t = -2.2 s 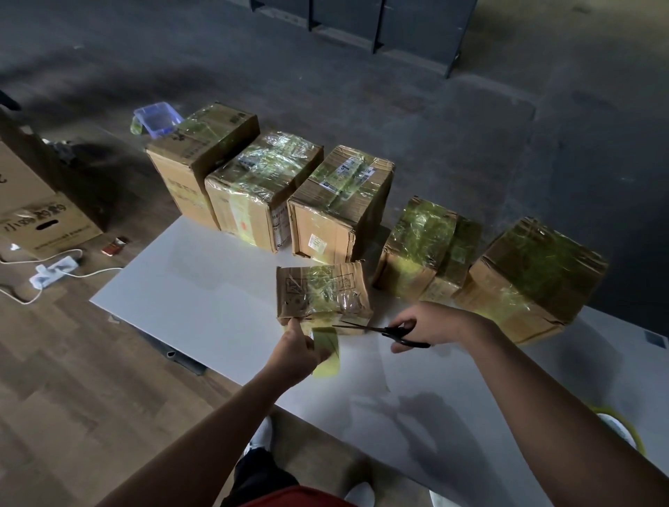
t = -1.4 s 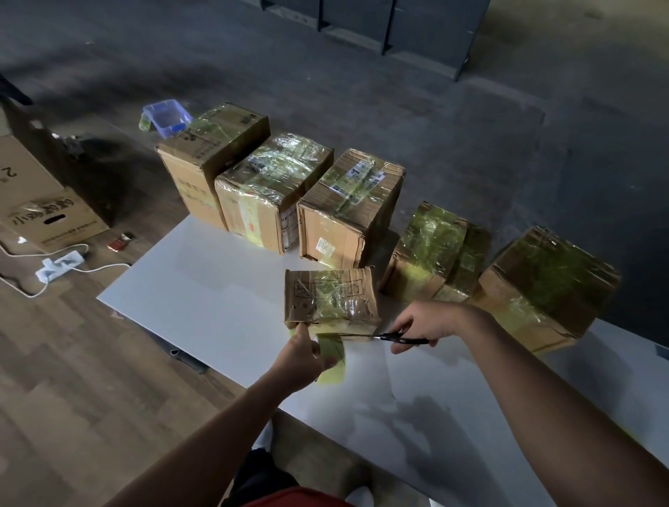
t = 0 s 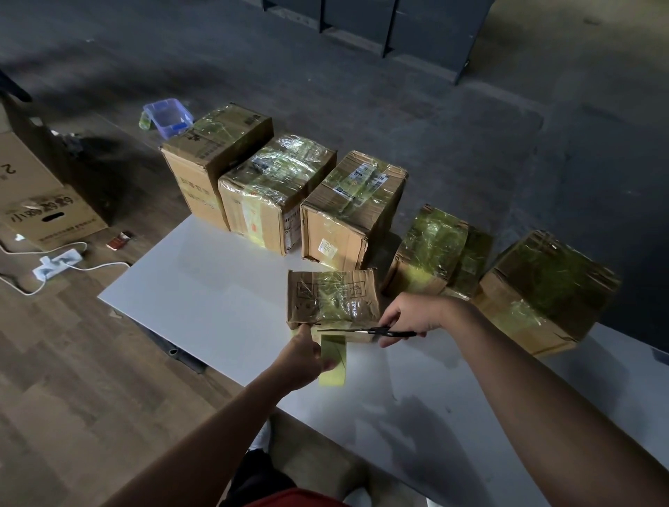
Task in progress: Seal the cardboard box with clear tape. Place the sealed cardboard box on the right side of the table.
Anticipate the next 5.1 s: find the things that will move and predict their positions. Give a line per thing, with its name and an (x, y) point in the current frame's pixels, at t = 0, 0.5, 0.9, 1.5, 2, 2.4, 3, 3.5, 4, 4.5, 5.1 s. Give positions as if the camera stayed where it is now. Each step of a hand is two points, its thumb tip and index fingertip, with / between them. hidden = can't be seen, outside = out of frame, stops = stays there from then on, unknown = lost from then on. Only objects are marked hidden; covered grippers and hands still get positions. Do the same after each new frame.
small cardboard box: (333, 302) (334, 302) (333, 301) (333, 300) (332, 301) (332, 301) (332, 299) (332, 295) (336, 298) (316, 311) (320, 316)
black-handled scissors: (376, 331) (377, 331) (377, 332) (379, 338) (389, 352) (399, 377) (411, 390) stops
pale clear tape roll: (332, 363) (332, 363) (332, 364) (327, 372) (330, 376) (363, 388) (365, 382) stops
left hand: (334, 364)/(321, 334) (334, 365)/(319, 333) (332, 365)/(318, 336) (329, 367)/(317, 324) (334, 367)/(324, 336) (354, 368)/(356, 364) (352, 348)/(349, 350) (326, 330)/(333, 309) (345, 289)/(337, 268) (319, 297)/(305, 307) (320, 300)/(307, 315)
right hand: (375, 343)/(376, 337) (375, 343)/(377, 335) (377, 345)/(377, 336) (381, 353)/(381, 343) (399, 366)/(395, 362) (416, 388)/(419, 377) (386, 309)/(381, 298) (370, 307)/(371, 307) (361, 300)/(363, 294) (351, 283)/(377, 292) (329, 300)/(345, 307)

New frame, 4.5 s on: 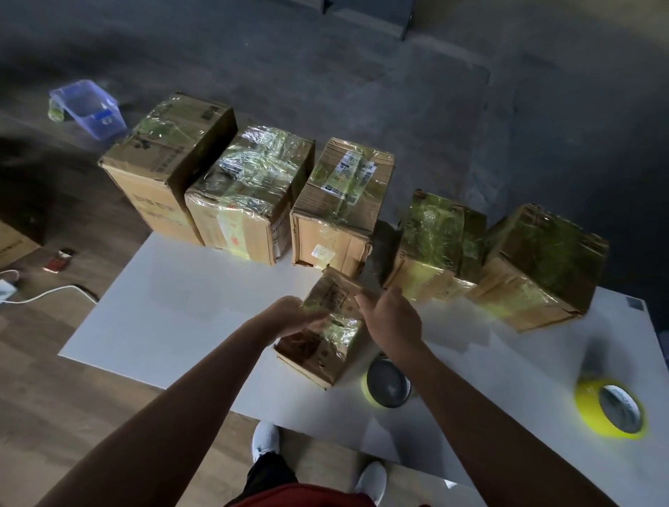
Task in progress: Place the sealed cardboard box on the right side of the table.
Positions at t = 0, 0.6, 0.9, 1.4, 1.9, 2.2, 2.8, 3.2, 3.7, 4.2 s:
small cardboard box: (326, 327) (333, 332) (333, 330) (347, 330) (427, 315) (504, 277) outside (636, 322) (643, 324) (643, 324)
creased medium cardboard box: (539, 267) (539, 267) (539, 267) (539, 267) (539, 267) (539, 267) (539, 267) (539, 267) (541, 265) (564, 256)
left hand: (328, 312)/(314, 325) (329, 315)/(317, 332) (323, 308)/(315, 332) (318, 298)/(324, 327) (405, 304)/(407, 323) (504, 251)/(504, 267) outside/(666, 261) outside (606, 252)/(598, 243) (568, 235)/(555, 236)
right hand: (361, 292)/(387, 295) (340, 313)/(355, 316) (344, 308)/(352, 327) (354, 310)/(353, 327) (472, 287)/(487, 323) (578, 259)/(553, 299) outside outside (616, 277)/(608, 281) (625, 247)/(607, 265)

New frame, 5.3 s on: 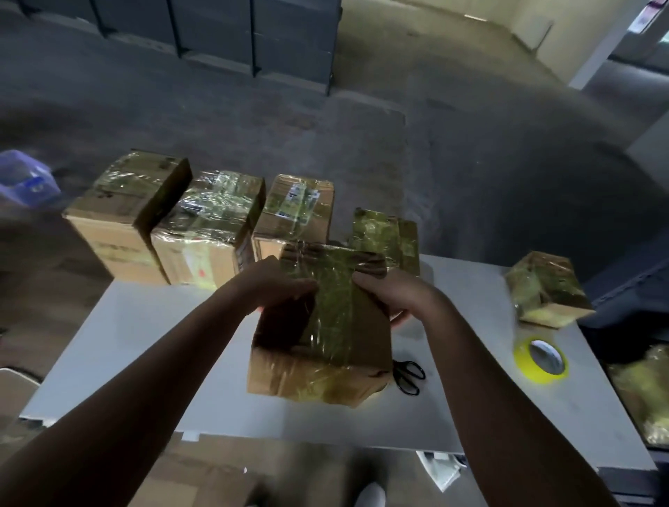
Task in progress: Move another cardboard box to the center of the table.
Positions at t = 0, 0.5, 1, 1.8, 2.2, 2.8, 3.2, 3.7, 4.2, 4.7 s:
creased medium cardboard box: (324, 324) (303, 337) (288, 331) (291, 326) (296, 339) (298, 335) (293, 334) (278, 337) (283, 331) (277, 331)
left hand: (315, 284)/(293, 292) (311, 338)/(259, 283) (284, 324)/(257, 295) (251, 303)/(255, 298) (279, 313)/(271, 333) (255, 311)/(255, 319) (299, 302)/(279, 296) (247, 311)/(248, 322) (238, 303)/(226, 294) (256, 280)/(264, 307)
right hand: (352, 271)/(362, 295) (332, 311)/(337, 325) (333, 296)/(339, 294) (318, 305)/(333, 305) (317, 303)/(327, 298) (320, 282)/(329, 277) (310, 305)/(337, 287) (314, 307)/(327, 300) (297, 296)/(326, 272) (315, 306)/(330, 279)

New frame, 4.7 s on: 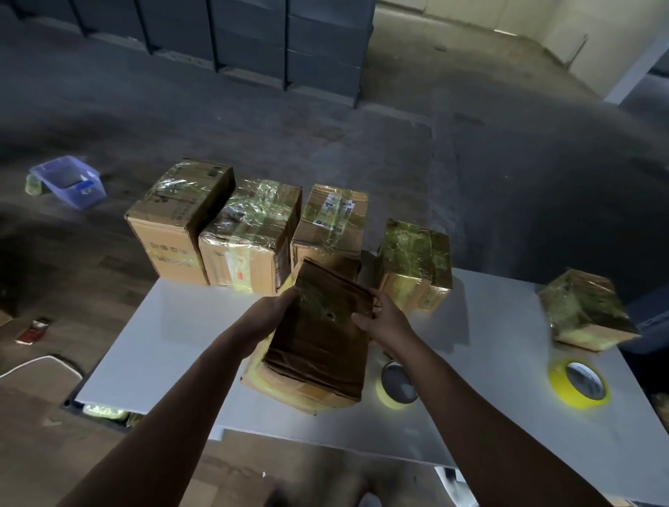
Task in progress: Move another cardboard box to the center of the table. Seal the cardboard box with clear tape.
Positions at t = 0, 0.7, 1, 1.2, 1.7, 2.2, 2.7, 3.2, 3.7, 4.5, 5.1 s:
creased medium cardboard box: (314, 335) (327, 344) (331, 347) (331, 346) (330, 346) (329, 345) (334, 344) (356, 350) stops
pale clear tape roll: (396, 384) (396, 384) (396, 384) (396, 384) (396, 384) (402, 384) (415, 346) (427, 274) (381, 281) (369, 286) (374, 285)
left hand: (298, 284)/(303, 311) (321, 318)/(292, 306) (317, 337)/(324, 321) (319, 340)/(329, 320) (317, 333)/(321, 331) (338, 333)/(339, 320) (322, 326)/(293, 330) (356, 293)/(337, 279) (354, 295)/(363, 297) (366, 270)/(362, 288) (351, 281)/(352, 285)
right hand: (352, 313)/(366, 287) (360, 310)/(373, 284) (362, 311)/(374, 287) (361, 311)/(374, 288) (372, 317)/(376, 309) (408, 371)/(418, 361) (429, 337)/(436, 346) (442, 270)/(446, 271) (392, 282)/(395, 267) (366, 297)/(363, 264) (368, 294)/(368, 262)

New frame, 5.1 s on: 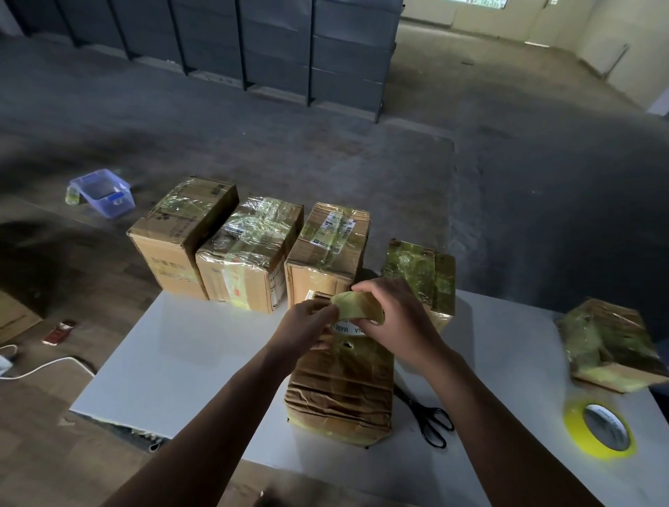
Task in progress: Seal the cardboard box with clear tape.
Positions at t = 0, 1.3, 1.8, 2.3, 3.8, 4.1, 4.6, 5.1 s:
pale clear tape roll: (355, 314) (366, 335) (366, 339) (347, 316) (342, 325) (340, 326) (350, 332) (339, 340)
left hand: (335, 307)/(338, 311) (339, 311)/(338, 308) (340, 312)/(342, 317) (317, 300)/(316, 304) (312, 317)/(310, 321) (303, 314)/(303, 317) (295, 316)/(295, 324) (294, 319)/(290, 336)
right hand: (352, 322)/(353, 288) (353, 304)/(358, 313) (351, 308)/(356, 317) (366, 288)/(353, 302) (343, 289)/(359, 319) (333, 296)/(351, 317) (344, 303)/(366, 326) (328, 304)/(350, 326)

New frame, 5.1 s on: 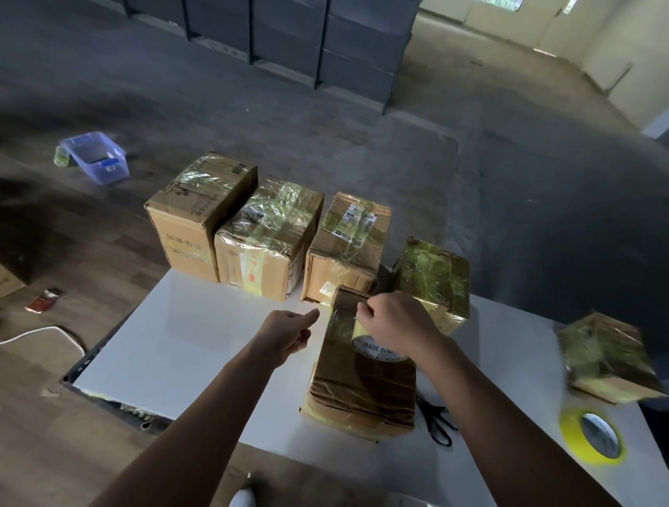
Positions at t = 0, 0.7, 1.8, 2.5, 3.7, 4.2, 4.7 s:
creased medium cardboard box: (361, 368) (361, 366) (372, 366) (373, 361) (366, 359) (363, 359) (357, 362)
pale clear tape roll: (378, 339) (378, 339) (416, 343) (433, 349) (435, 373) (439, 366) (389, 329)
left hand: (317, 311)/(313, 328) (330, 321)/(335, 348) (355, 325)/(352, 309) (406, 381)/(387, 328) (387, 423)/(420, 356) (385, 418)/(420, 377) (363, 421)/(366, 362)
right hand: (359, 300)/(382, 324) (361, 300)/(381, 326) (398, 309)/(420, 332) (416, 314)/(442, 338) (429, 342)/(444, 367) (425, 335)/(445, 355) (385, 300)/(391, 323)

